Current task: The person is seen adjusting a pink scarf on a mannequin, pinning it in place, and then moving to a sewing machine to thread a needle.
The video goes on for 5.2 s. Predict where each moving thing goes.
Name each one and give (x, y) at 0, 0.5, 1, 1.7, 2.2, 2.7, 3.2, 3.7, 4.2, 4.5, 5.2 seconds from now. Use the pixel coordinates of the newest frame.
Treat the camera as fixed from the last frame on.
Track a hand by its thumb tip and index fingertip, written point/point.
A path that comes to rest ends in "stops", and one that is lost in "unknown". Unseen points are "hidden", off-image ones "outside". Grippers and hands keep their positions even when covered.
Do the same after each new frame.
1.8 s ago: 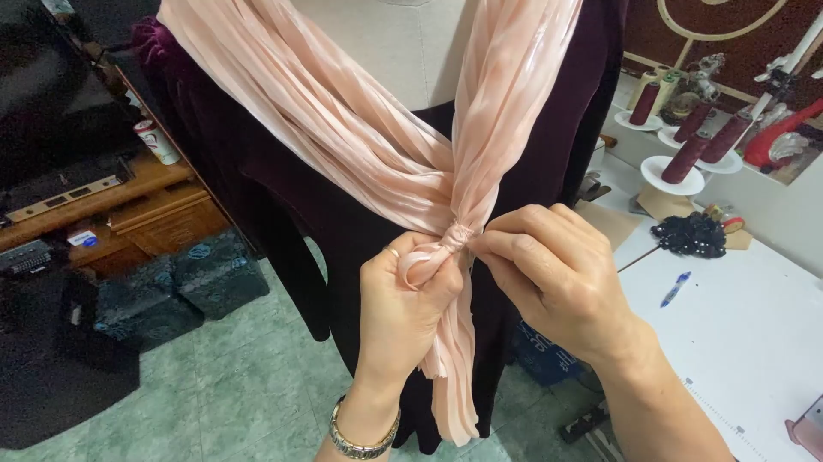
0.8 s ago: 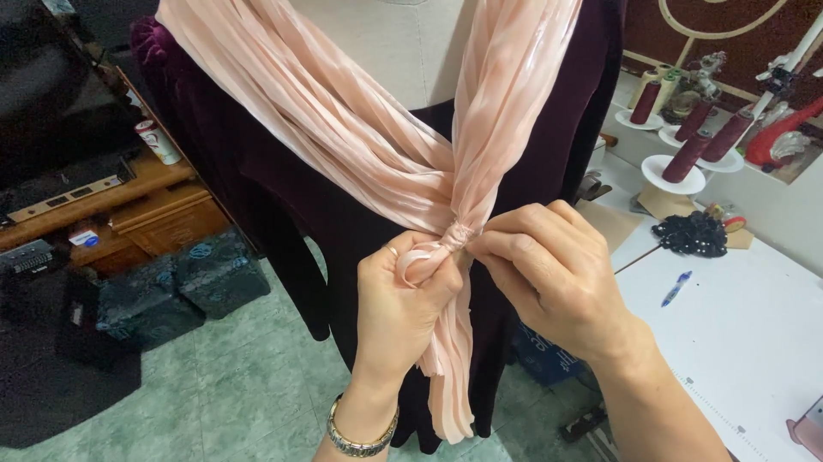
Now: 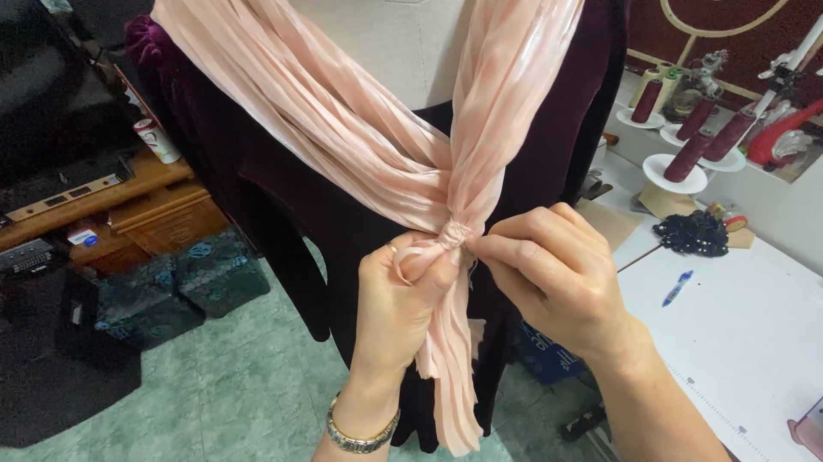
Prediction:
sewing needle with thread: (467, 241) (465, 252) (471, 271) (473, 249) (477, 246) (498, 263) (497, 273) (496, 277) (489, 265) (474, 270) (474, 267)
left hand: (460, 250)/(456, 259) (458, 250)/(429, 298) (455, 251)/(421, 297) (465, 262)/(457, 271) (464, 263)/(456, 268) (466, 258)/(460, 260) (466, 258)/(458, 276) (468, 266)/(463, 263) (459, 253)/(455, 253) stops
right hand: (482, 245)/(476, 239) (468, 280)/(471, 241) (470, 270)/(483, 267) (474, 250)/(479, 247) (482, 248)/(493, 252) (537, 225)/(535, 241) (543, 242)/(543, 256) (537, 256)/(536, 267) (504, 257)/(503, 265) (482, 277)/(485, 282) (487, 278)/(486, 287)

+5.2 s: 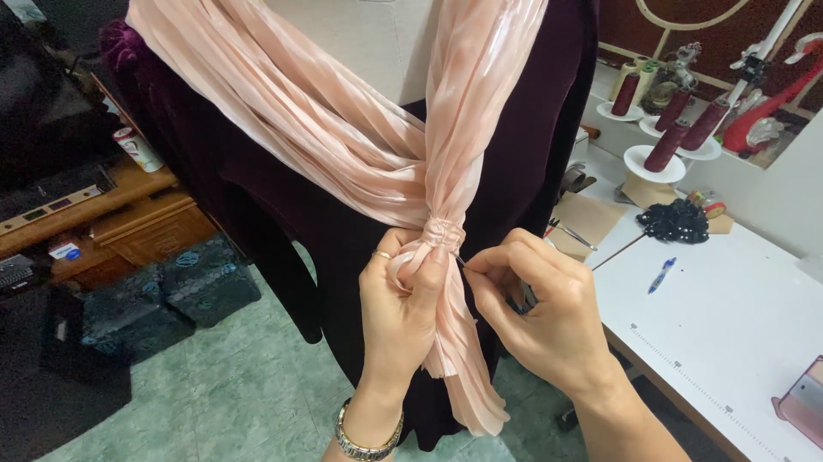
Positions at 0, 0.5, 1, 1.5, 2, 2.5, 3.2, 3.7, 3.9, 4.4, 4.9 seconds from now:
sewing needle with thread: (460, 261) (459, 264) (455, 262) (460, 269) (460, 265) (467, 250) (463, 236) stops
left hand: (443, 247)/(445, 249) (439, 247)/(451, 251) (440, 243)/(441, 279) (443, 249)/(407, 294) (454, 244)/(447, 244) (453, 247)/(445, 259) (457, 249)/(445, 259) (457, 250)/(445, 261) (459, 250)/(448, 256) stops
right hand: (473, 271)/(472, 279) (466, 271)/(468, 279) (458, 270)/(460, 268) (463, 275)/(484, 279) (463, 269)/(473, 257) (482, 250)/(479, 253) (474, 235)/(475, 238) (472, 238)/(473, 241) (472, 237)/(475, 242) (465, 250)/(470, 250) (465, 250)/(474, 249)

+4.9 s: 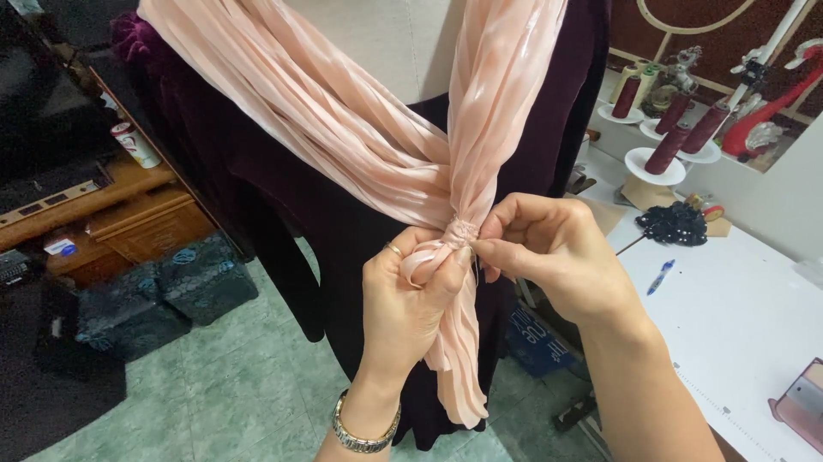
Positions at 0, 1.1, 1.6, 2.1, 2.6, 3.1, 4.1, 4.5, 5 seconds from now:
sewing needle with thread: (473, 240) (473, 241) (472, 244) (474, 245) (470, 241) (469, 240) (475, 281) stops
right hand: (476, 249)/(485, 247) (475, 249)/(485, 247) (475, 250)/(483, 251) (478, 253)/(483, 239) (474, 244)/(485, 242) (469, 246)/(485, 246) (481, 291)/(473, 298) (474, 292)/(472, 296) (471, 286)/(475, 296)

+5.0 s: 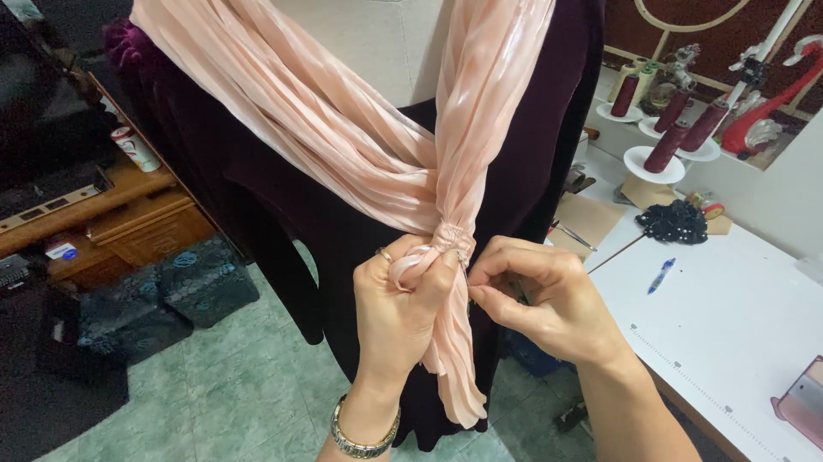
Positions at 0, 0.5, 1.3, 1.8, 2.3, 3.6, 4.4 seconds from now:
sewing needle with thread: (467, 277) (468, 269) (457, 242) (462, 234) (481, 223) (499, 224) (496, 244)
left hand: (453, 255)/(457, 259) (455, 257)/(457, 262) (458, 264)/(449, 272) (462, 263)/(451, 272) (454, 265)/(445, 279) (459, 262)/(447, 277) (451, 260)/(445, 271)
right hand: (465, 288)/(469, 298) (470, 277)/(468, 284) (456, 248)/(466, 246) (464, 241)/(472, 244) (491, 220)/(498, 229) (509, 219)/(515, 225) (507, 250)/(495, 237)

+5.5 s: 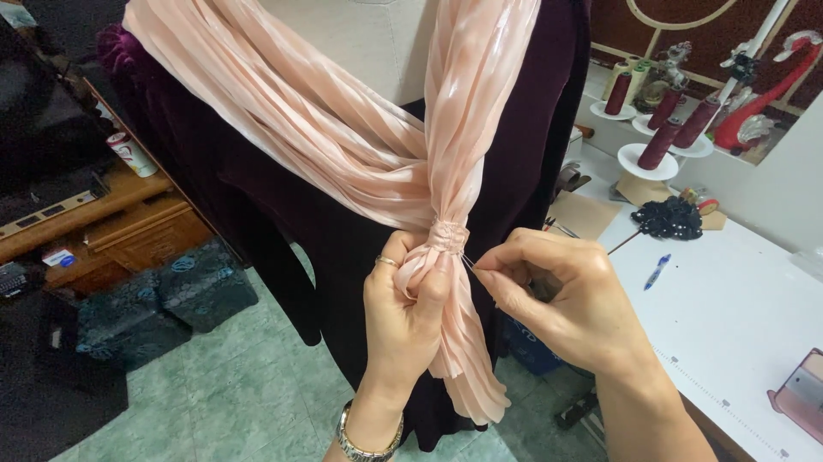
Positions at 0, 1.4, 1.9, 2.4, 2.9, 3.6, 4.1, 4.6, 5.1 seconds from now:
left hand: (444, 259)/(441, 260) (438, 238)/(462, 235) (435, 241)/(455, 242) (434, 245)/(457, 252) (434, 247)/(455, 255) (446, 240)/(451, 243) (437, 226)/(450, 241) (441, 238)/(450, 245) (446, 242)/(445, 234)
right hand: (481, 274)/(478, 278) (472, 258)/(470, 263) (470, 260)/(468, 262) (470, 259)/(472, 264) (490, 251)/(478, 265) (475, 262)/(477, 273) (485, 260)/(477, 268) (473, 258)/(476, 265) (469, 243)/(473, 257)

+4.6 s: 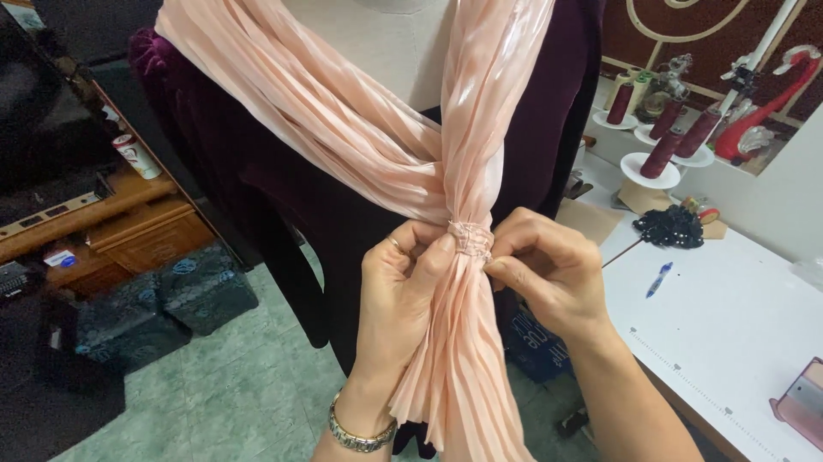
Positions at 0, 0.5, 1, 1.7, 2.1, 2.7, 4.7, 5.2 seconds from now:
sewing needle with thread: (486, 262) (479, 248) (461, 231) (459, 234) (459, 222) (493, 180) hidden hidden
left hand: (457, 237)/(464, 245) (460, 241)/(459, 234) (464, 262)/(459, 238) (460, 262)/(456, 238) (464, 260)/(458, 236) (457, 259)/(451, 236) unknown
right hand: (486, 257)/(489, 265) (483, 243)/(486, 257) (466, 233)/(464, 230) (461, 235)/(467, 234) (462, 219)/(474, 227) (501, 173)/(506, 187) outside outside

